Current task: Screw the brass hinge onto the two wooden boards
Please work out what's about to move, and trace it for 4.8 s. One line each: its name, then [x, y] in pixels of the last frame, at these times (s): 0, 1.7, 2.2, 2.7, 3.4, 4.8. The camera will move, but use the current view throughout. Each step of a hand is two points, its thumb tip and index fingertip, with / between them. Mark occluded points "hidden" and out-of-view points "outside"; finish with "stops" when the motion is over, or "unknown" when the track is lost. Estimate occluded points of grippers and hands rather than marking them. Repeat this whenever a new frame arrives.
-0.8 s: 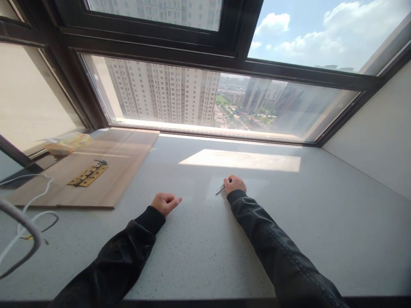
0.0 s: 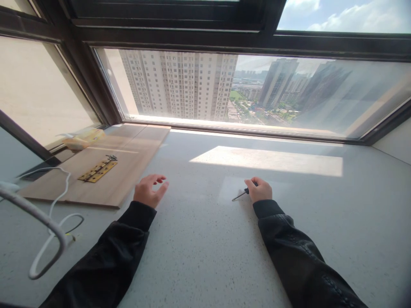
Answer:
black-handled screwdriver: [245, 192] [243, 196] [234, 201] [234, 203] [236, 211] [230, 190]
brass hinge: [98, 170] [98, 170] hidden hidden [180, 182] [211, 204]
light wooden board: [87, 162] hidden hidden hidden [163, 175] [190, 193]
light wooden board with chipped corner: [125, 164] [125, 164] hidden hidden [204, 177] [235, 198]
small pile of screws: [112, 158] [112, 158] hidden hidden [184, 166] [213, 183]
right hand: [246, 181]/[248, 182] [243, 182]/[247, 186] [230, 185]/[233, 190] [227, 188]/[231, 192] [225, 190]/[229, 189] [214, 177]/[218, 178]

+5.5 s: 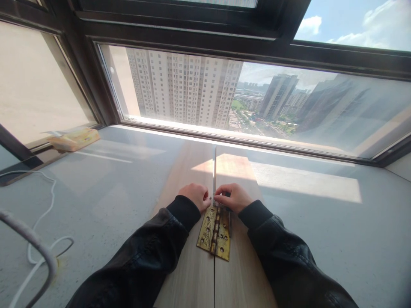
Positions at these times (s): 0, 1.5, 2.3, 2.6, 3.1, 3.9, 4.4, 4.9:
black-handled screwdriver: hidden [256, 207] [240, 214] stops
brass hinge: [215, 232] [215, 232] [215, 232] [215, 231] [217, 236] [210, 217] [210, 225] [203, 224]
left hand: [208, 199]/[206, 201] [179, 191]/[176, 176] [197, 251]/[192, 216] [201, 260]/[197, 220] [201, 256]/[198, 222] [201, 235]/[182, 228] [193, 229]/[185, 219] [190, 242]/[176, 228]
right hand: [214, 195]/[217, 196] [251, 186]/[251, 190] [227, 231]/[230, 209] [222, 230]/[228, 219] [225, 217]/[231, 218] [226, 205]/[241, 205] [227, 224]/[230, 222] [222, 224]/[224, 223]

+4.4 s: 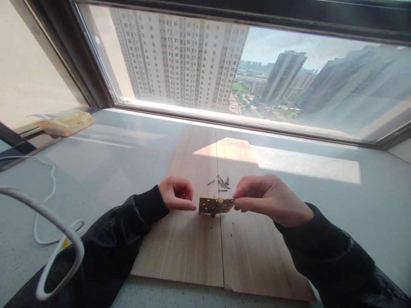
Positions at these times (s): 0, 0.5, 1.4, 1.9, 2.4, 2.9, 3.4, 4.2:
brass hinge: [216, 206] [209, 205] [213, 210] [215, 213] [208, 245] [206, 246] [214, 198] [213, 197]
left hand: [198, 209]/[189, 201] [196, 222]/[181, 209] [205, 243]/[184, 223] [204, 218]/[185, 209] [205, 235]/[193, 216] [196, 238]/[197, 212] [213, 231]/[213, 176] [213, 226]/[208, 185]
right hand: [233, 205]/[236, 203] [229, 204]/[230, 204] [232, 212]/[231, 211] [235, 212]/[237, 211] [225, 246]/[224, 240] [223, 245]/[222, 238] [227, 203]/[228, 204] [228, 199]/[230, 199]

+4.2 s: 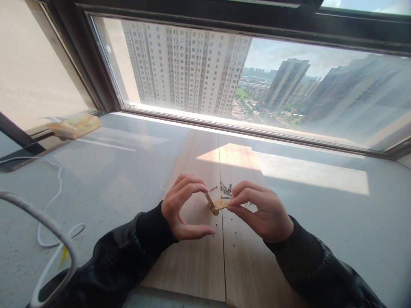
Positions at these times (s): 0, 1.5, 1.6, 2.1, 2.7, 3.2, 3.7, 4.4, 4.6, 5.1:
brass hinge: [216, 204] [201, 209] [201, 209] [206, 205] [224, 220] [228, 223] [228, 231] [231, 241] [229, 239] [223, 226]
left hand: [215, 235]/[211, 192] [214, 211]/[202, 188] [214, 210]/[202, 188] [217, 212]/[204, 186] [219, 246]/[214, 237] [227, 263]/[219, 234] [201, 207]/[199, 206] [206, 211]/[190, 220] [204, 207]/[195, 215] [203, 204]/[201, 208]
right hand: [231, 207]/[233, 208] [217, 210]/[214, 211] [217, 210]/[214, 211] [222, 205]/[219, 207] [224, 198]/[226, 208] [228, 198]/[229, 206] [230, 198]/[235, 207] [245, 268]/[264, 270] [240, 272]/[257, 267] [233, 254]/[250, 256]

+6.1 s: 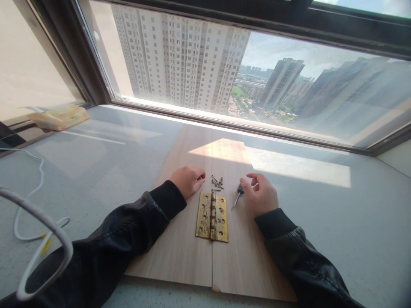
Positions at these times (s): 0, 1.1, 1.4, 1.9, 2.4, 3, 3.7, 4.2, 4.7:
single metal screw: [204, 181] [188, 188] [184, 191] [183, 193] [186, 196] [191, 193] [207, 193] [211, 193] [212, 190]
left hand: [203, 180]/[203, 182] [190, 179]/[187, 182] [186, 183]/[183, 187] [184, 185]/[181, 189] [188, 187]/[185, 190] [193, 186]/[190, 188] [205, 190]/[206, 191] [212, 193]/[210, 195] [209, 192]/[214, 188]
right hand: [241, 179]/[248, 177] [233, 189]/[237, 184] [234, 189]/[237, 185] [226, 242]/[231, 201] [220, 247]/[225, 194] [222, 240]/[227, 197] [223, 242]/[225, 200] [223, 244]/[225, 199] [237, 198]/[247, 191]

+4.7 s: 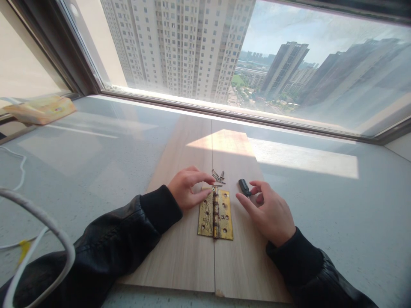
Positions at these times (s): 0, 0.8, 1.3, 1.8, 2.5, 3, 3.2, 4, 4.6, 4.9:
black-handled screwdriver: [245, 189] [242, 169] [241, 174] [239, 179] [239, 177] [232, 175] [232, 175] [230, 176] [219, 172] [212, 173]
single metal screw: [213, 187] [211, 188] [215, 196] [215, 196] [210, 188] [209, 188] [209, 189] [209, 190] [206, 192] [206, 188]
left hand: [209, 188]/[215, 184] [211, 186]/[197, 197] [215, 200]/[211, 199] [216, 204]/[216, 193] [210, 188]/[211, 189] [208, 187]/[212, 188] [209, 187]/[213, 186] [208, 189]/[209, 182] [195, 155]/[190, 173] [190, 151]/[189, 170]
right hand: [240, 194]/[250, 185] [245, 162]/[238, 167] [241, 172]/[236, 172] [239, 183]/[236, 175] [239, 180]/[239, 172] [231, 178]/[232, 170] [230, 179]/[232, 171] [229, 180]/[231, 172] [217, 179]/[220, 173] [210, 177]/[214, 173]

